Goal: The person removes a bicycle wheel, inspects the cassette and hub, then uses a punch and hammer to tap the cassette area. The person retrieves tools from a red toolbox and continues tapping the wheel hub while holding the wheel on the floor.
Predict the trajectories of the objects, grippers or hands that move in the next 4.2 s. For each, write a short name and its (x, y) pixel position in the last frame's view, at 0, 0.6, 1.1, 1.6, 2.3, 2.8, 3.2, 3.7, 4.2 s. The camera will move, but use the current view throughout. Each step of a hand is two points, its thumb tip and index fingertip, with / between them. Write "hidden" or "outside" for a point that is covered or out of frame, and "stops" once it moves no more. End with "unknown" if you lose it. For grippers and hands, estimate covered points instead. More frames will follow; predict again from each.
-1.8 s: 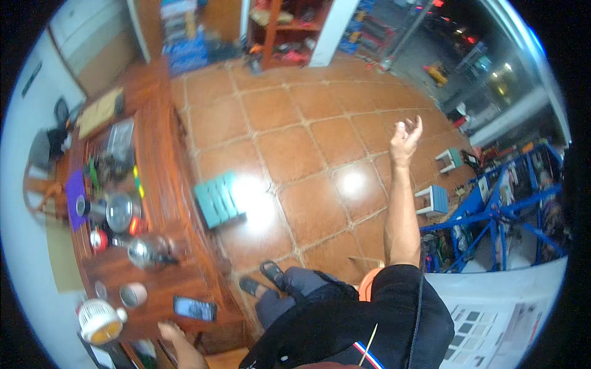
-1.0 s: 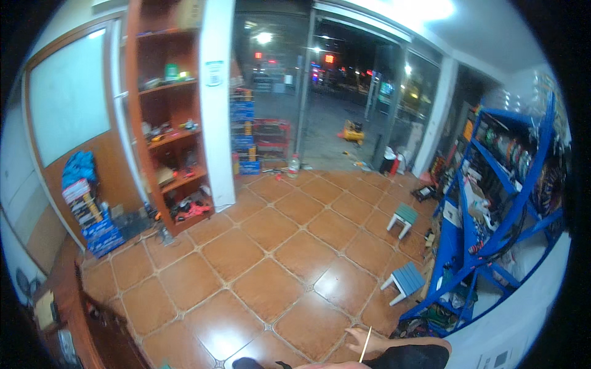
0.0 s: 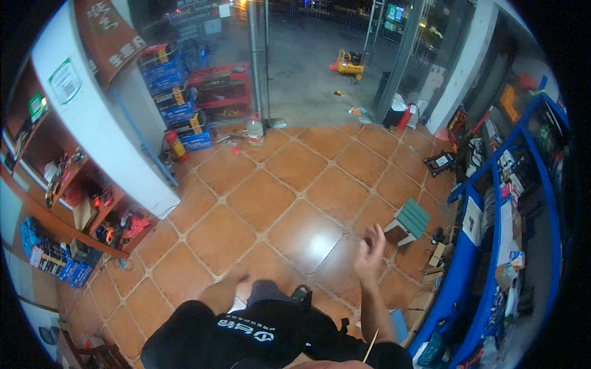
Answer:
left hand: (246, 266)/(246, 269) (279, 182)/(282, 187) (303, 131)/(304, 133) (299, 113)/(300, 115) (295, 66)/(295, 68) (277, 63)/(279, 63) (275, 60)/(279, 59) (253, 67)/(253, 67) (249, 76)/(244, 75)
right hand: (362, 243)/(376, 225) (378, 159)/(384, 152) (381, 72)/(386, 70) (346, 58)/(349, 55) (317, 48)/(317, 46) (299, 54)/(297, 53) (288, 48)/(287, 47) (254, 64)/(253, 65) (247, 73)/(243, 73)

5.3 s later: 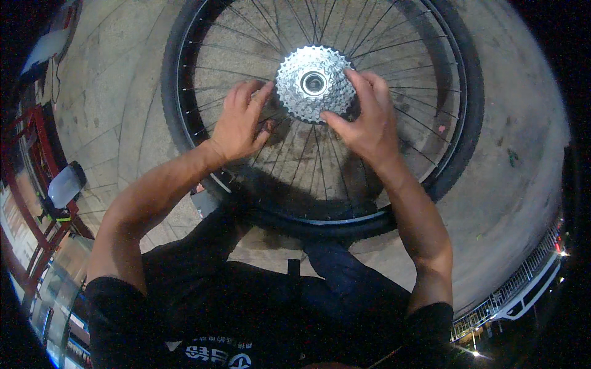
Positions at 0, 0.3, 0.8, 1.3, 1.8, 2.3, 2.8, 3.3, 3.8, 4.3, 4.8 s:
left hand: (266, 124)/(271, 82) (264, 125)/(273, 87) (265, 127)/(274, 89) (268, 125)/(276, 90) (269, 125)/(278, 94) (270, 124)/(280, 100) (271, 125)/(281, 109) (268, 121)/(277, 104) (260, 122)/(261, 94) (260, 131)/(260, 100) (264, 140)/(264, 106)
right hand: (330, 117)/(351, 70) (332, 113)/(346, 68) (344, 109)/(349, 69) (320, 111)/(336, 66) (318, 113)/(325, 61) (310, 111)/(306, 58) (303, 106)/(308, 60) (299, 104)/(316, 53) (294, 106)/(316, 59) (293, 116)/(317, 68) (301, 125)/(325, 84)

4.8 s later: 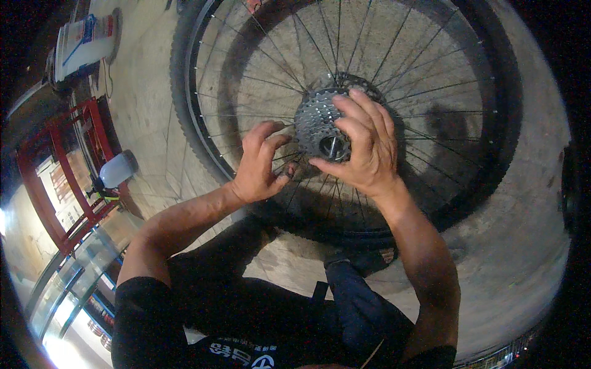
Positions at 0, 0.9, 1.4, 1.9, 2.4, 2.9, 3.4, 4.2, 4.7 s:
left hand: (288, 165)/(285, 134) (298, 165)/(287, 123) (304, 165)/(295, 117) (314, 161)/(301, 113) (330, 156)/(318, 102) (325, 161)/(309, 101) stops
right hand: (321, 157)/(338, 120) (334, 153)/(350, 116) (334, 151)/(352, 114) (344, 151)/(363, 116) (342, 150)/(357, 116) (346, 153)/(341, 118) stops

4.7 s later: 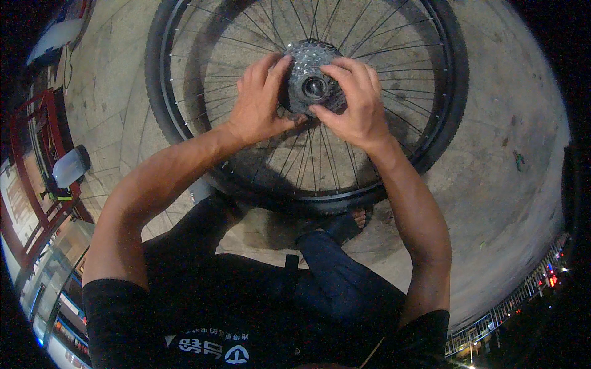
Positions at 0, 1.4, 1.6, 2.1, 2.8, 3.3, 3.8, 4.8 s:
bicycle rear wheel with black tire and silver cassette: (311, 78) (309, 78) (309, 77) (301, 75) stops
left hand: (297, 117)/(288, 57) (295, 110)/(288, 55) (294, 109)/(288, 54) (287, 101)/(279, 50) (284, 97)/(278, 50) (290, 102)/(279, 52) (296, 104)/(281, 55) (297, 105)/(279, 56)
right hand: (319, 107)/(324, 67) (317, 104)/(319, 65) (314, 103)/(319, 65) (305, 93)/(307, 57) (301, 87)/(304, 53) (305, 91)/(307, 53) (302, 94)/(309, 54) (306, 91)/(304, 53)

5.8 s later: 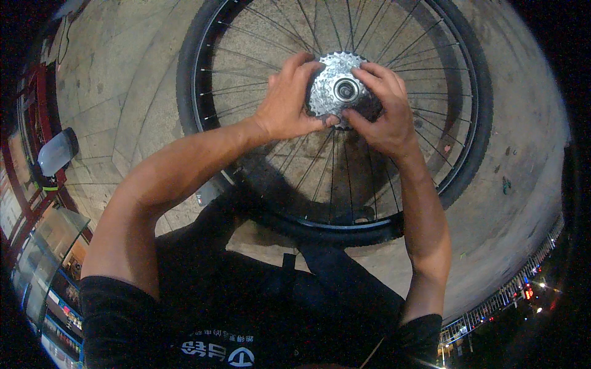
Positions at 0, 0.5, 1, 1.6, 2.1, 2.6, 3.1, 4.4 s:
right hand: (349, 111)/(355, 70) (347, 111)/(354, 69) (349, 113)/(353, 70) (349, 112)/(353, 71) (350, 112)/(351, 70) (351, 113)/(352, 69) (359, 110)/(373, 68) (483, 111)/(501, 108)

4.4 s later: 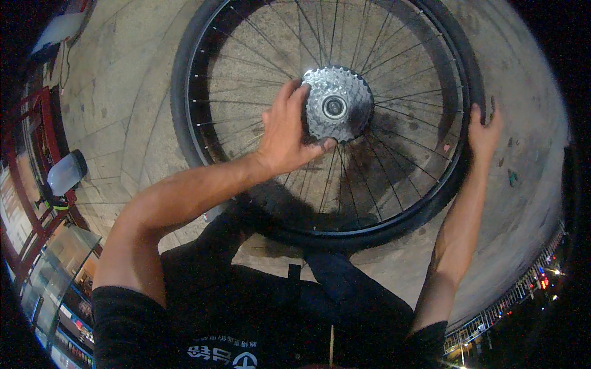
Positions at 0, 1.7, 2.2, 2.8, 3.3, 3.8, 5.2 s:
left hand: (328, 144)/(304, 83) (321, 144)/(309, 84) (320, 142)/(308, 87) (320, 141)/(310, 87) (320, 140)/(307, 89) (321, 136)/(312, 90) (330, 137)/(330, 87)
right hand: (476, 103)/(494, 98) (467, 112)/(485, 105) (464, 108)/(484, 101) (464, 107)/(483, 105) (465, 107)/(485, 104) (463, 108)/(481, 103) (459, 109)/(480, 105)

